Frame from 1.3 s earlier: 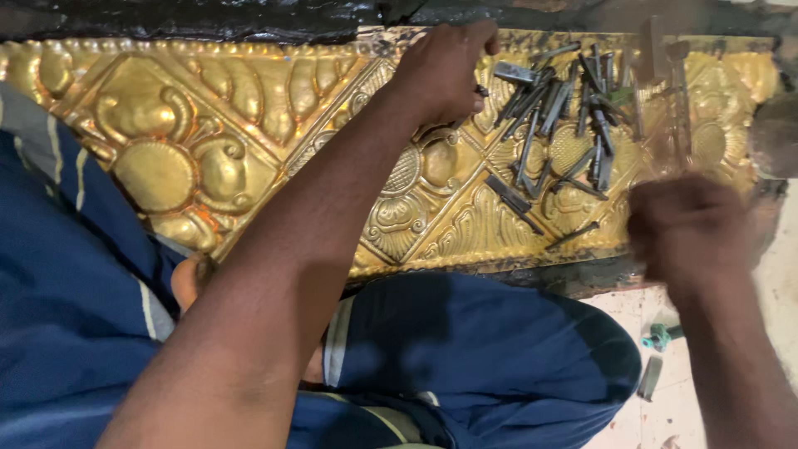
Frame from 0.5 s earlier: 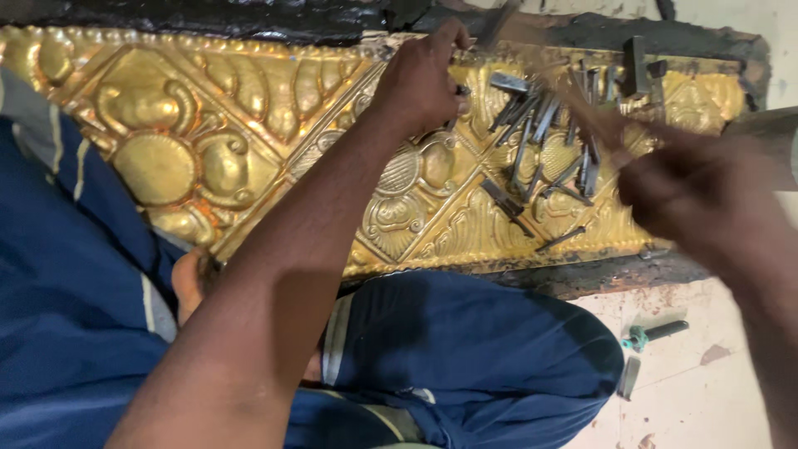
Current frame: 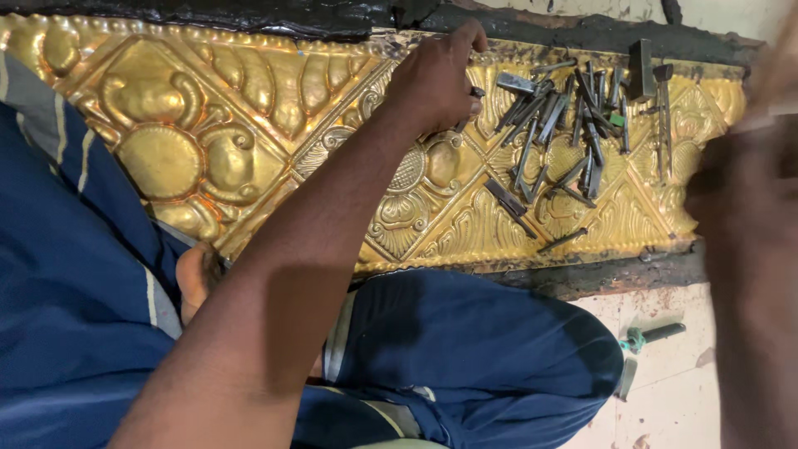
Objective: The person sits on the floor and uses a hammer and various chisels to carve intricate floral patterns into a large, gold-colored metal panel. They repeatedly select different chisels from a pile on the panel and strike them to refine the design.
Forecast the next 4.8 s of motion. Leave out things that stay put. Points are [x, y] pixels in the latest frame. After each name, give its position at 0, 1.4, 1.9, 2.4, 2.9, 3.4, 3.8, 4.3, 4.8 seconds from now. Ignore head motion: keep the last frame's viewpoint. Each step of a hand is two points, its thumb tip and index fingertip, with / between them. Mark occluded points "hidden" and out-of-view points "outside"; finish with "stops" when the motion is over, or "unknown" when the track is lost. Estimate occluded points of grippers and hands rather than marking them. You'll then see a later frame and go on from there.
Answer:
wooden-handled hammer: [766, 94] [596, 120] [768, 44] [537, 101] [532, 97] [527, 94] [586, 57] [641, 55] [570, 41]
slim dark steel chisel: [473, 100] [461, 93] [459, 88] [448, 91] [446, 86] [434, 88] [426, 91] [425, 90] [419, 94]
left hand: [475, 105]/[477, 49] [465, 100]/[460, 40] [465, 98]/[453, 37] [458, 94]/[443, 31] [451, 91]/[431, 32] [446, 84]/[416, 35] [432, 89]/[400, 40] [430, 91]/[391, 44] [422, 96]/[381, 54]
right hand: [629, 184]/[622, 170] [659, 144]/[658, 148] [688, 117]/[681, 157] [636, 140]/[638, 151] [649, 116]/[645, 129] [612, 154]/[609, 129] [624, 139]/[621, 106] [646, 85]/[635, 61] [632, 126]/[607, 93]

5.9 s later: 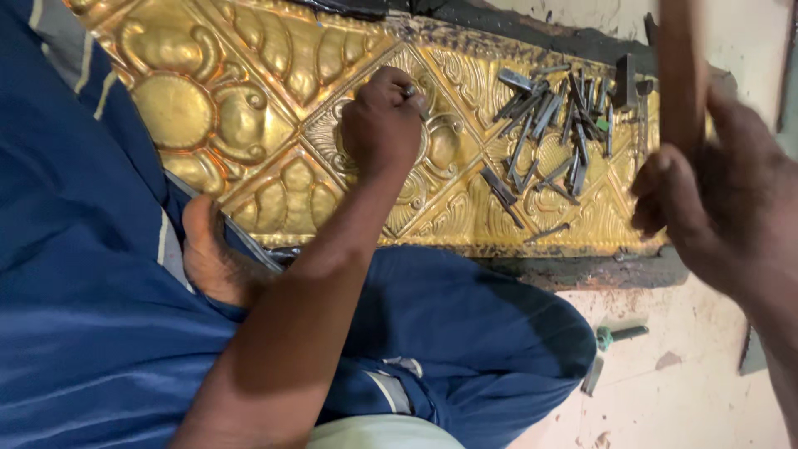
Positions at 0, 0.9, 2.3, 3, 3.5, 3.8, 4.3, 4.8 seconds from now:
wooden-handled hammer: [682, 75] hidden hidden [699, 149] [601, 157] [577, 177] [637, 228] [596, 227]
slim dark steel chisel: [413, 100] [419, 91] [444, 92] [456, 100] [460, 102] [472, 108] [487, 121] [488, 130]
left hand: [419, 94]/[406, 85] [429, 97]/[388, 36] [444, 98]/[426, 23] [456, 102]/[443, 64] [459, 104]/[466, 64] [470, 110]/[490, 72] [483, 126]/[512, 88] [482, 133]/[523, 106]
right hand: [659, 150]/[671, 90] [629, 106]/[632, 55] [593, 171]/[594, 154] [687, 149]/[705, 115] [609, 213]/[613, 194] [585, 233]/[596, 207] [592, 257]/[608, 233] [545, 273]/[566, 247]

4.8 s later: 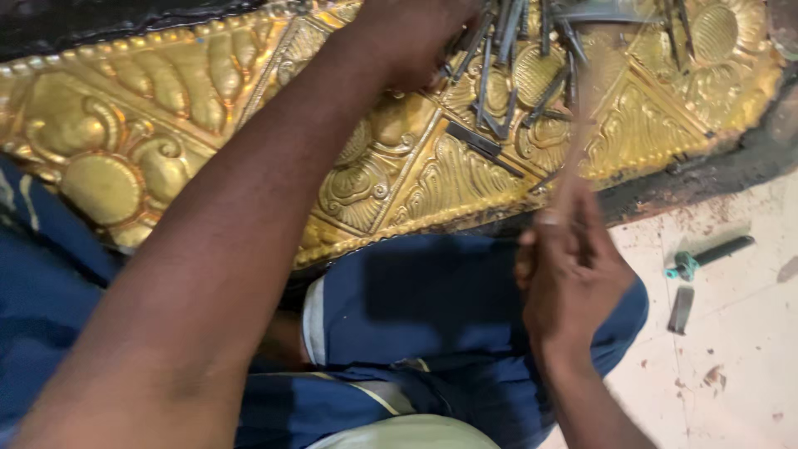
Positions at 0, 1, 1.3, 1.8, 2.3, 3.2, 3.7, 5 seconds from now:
wooden-handled hammer: [576, 143] [608, 9] outside outside outside [403, 286] stops
slim dark steel chisel: [441, 72] [386, 44] [384, 48] [380, 43] [373, 42] [181, 92] [239, 157] hidden
left hand: [437, 78]/[469, 28] [393, 36]/outside [391, 41]/outside [376, 32]/outside [371, 38]/outside [198, 97]/[169, 49] [259, 159]/[252, 138] [100, 151]/[92, 127]
right hand: [535, 217]/[560, 177] [595, 49]/outside [547, 47]/outside [573, 60]/[568, 11] [537, 39]/outside [459, 353]/[441, 311] [535, 331]/[536, 298] [515, 34]/outside

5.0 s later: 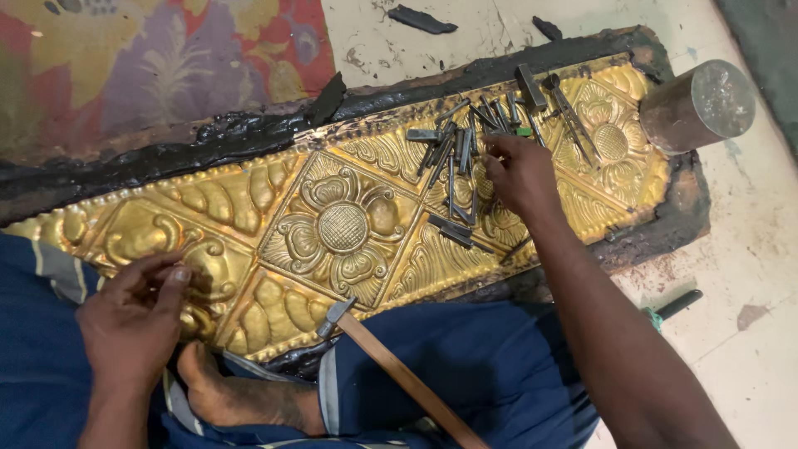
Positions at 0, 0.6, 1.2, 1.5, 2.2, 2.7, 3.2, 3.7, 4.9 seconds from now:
wooden-handled hammer: [401, 377] [401, 377] [401, 377] [408, 355] [535, 296] [461, 273] [672, 322] [479, 279] [495, 254]
thick shiny steel punch: [421, 135] [421, 135] [417, 373] [309, 268] [380, 219] [383, 217] [384, 215] [387, 215] [385, 229]
left hand: [181, 275]/[177, 257] [206, 248]/[198, 234] [405, 401]/[429, 344] [333, 289]/[320, 269] [389, 234]/[393, 219] [372, 230]/[383, 201] [369, 227]/[379, 198] [372, 225]/[379, 190] [380, 238]/[383, 211]
right hand: [483, 159]/[487, 135] [437, 139]/[448, 123] [442, 394]/[441, 356] [430, 417]/[443, 394] [540, 393]/[544, 346] [465, 359]/[458, 334] [539, 353]/[548, 330] [481, 346]/[486, 299] [495, 373]/[511, 334]

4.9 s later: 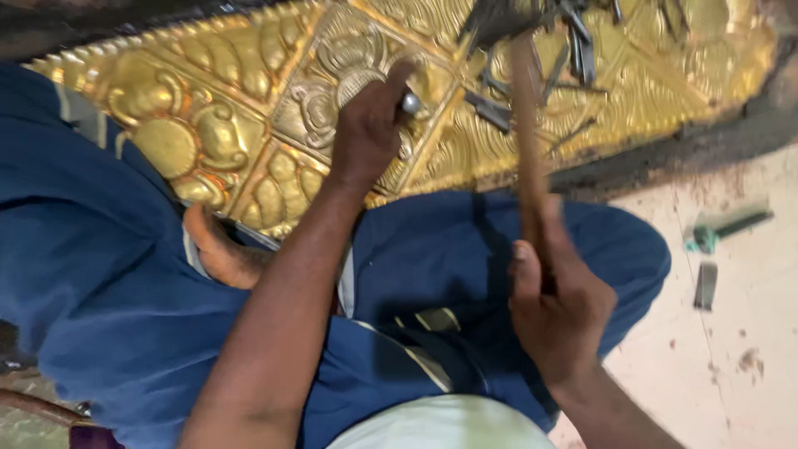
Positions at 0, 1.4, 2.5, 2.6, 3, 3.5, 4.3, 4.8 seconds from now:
wooden-handled hammer: [530, 143] [506, 186] [507, 175] [495, 188] [502, 176] [579, 173] [471, 129] [483, 113]
thick shiny steel punch: [408, 105] [414, 109] [415, 110] [416, 107] [413, 107] [219, 43] [320, 28] [370, 34]
left hand: [400, 106]/[405, 65] [397, 112]/[405, 72] [407, 106]/[403, 69] [408, 108]/[403, 72] [411, 100]/[406, 67] [243, 39]/[211, 32] [338, 32]/outside [377, 48]/[375, 0]
right hand: [515, 254]/[540, 214] [493, 270]/[515, 228] [501, 261]/[525, 228] [487, 267]/[505, 230] [496, 259]/[520, 227] [534, 255]/[554, 225] [478, 209]/[480, 189] [506, 192]/[523, 142]

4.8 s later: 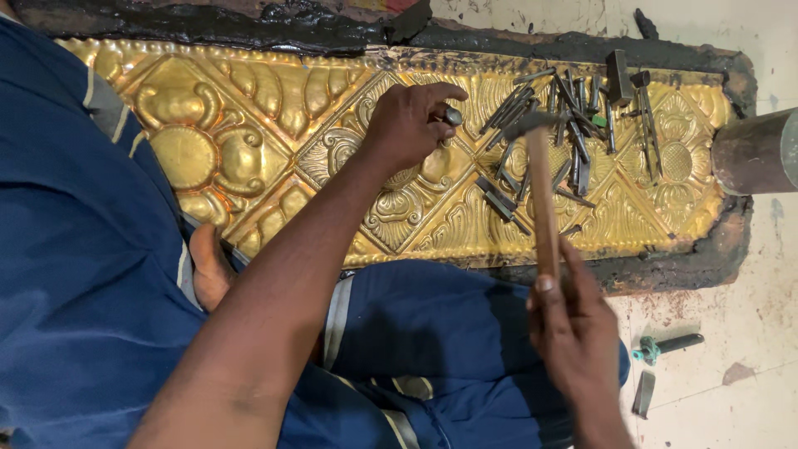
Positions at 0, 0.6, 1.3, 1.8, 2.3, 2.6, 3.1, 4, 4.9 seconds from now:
wooden-handled hammer: [544, 212] [623, 141] [585, 137] [540, 175] [565, 134] [520, 154] [492, 167] [466, 304] [461, 337]
thick shiny steel punch: [448, 117] [444, 110] [433, 109] [416, 113] [421, 109] [421, 121] [417, 123] [372, 103] [538, 279]
left hand: [450, 130]/[461, 93] [447, 125]/[452, 71] [434, 128]/[430, 83] [428, 122]/[414, 82] [427, 125]/[412, 83] [429, 127]/[412, 87] [430, 130]/[414, 95] [365, 86]/[355, 79] [472, 236]/[470, 202]
right hand: [550, 282]/[567, 242] [603, 234]/[629, 188] [575, 225]/[594, 185] [569, 230]/[578, 170] [574, 214]/[584, 171] [553, 236]/[555, 188] [540, 253]/[537, 203] [515, 360]/[506, 327] [547, 294]/[549, 280]

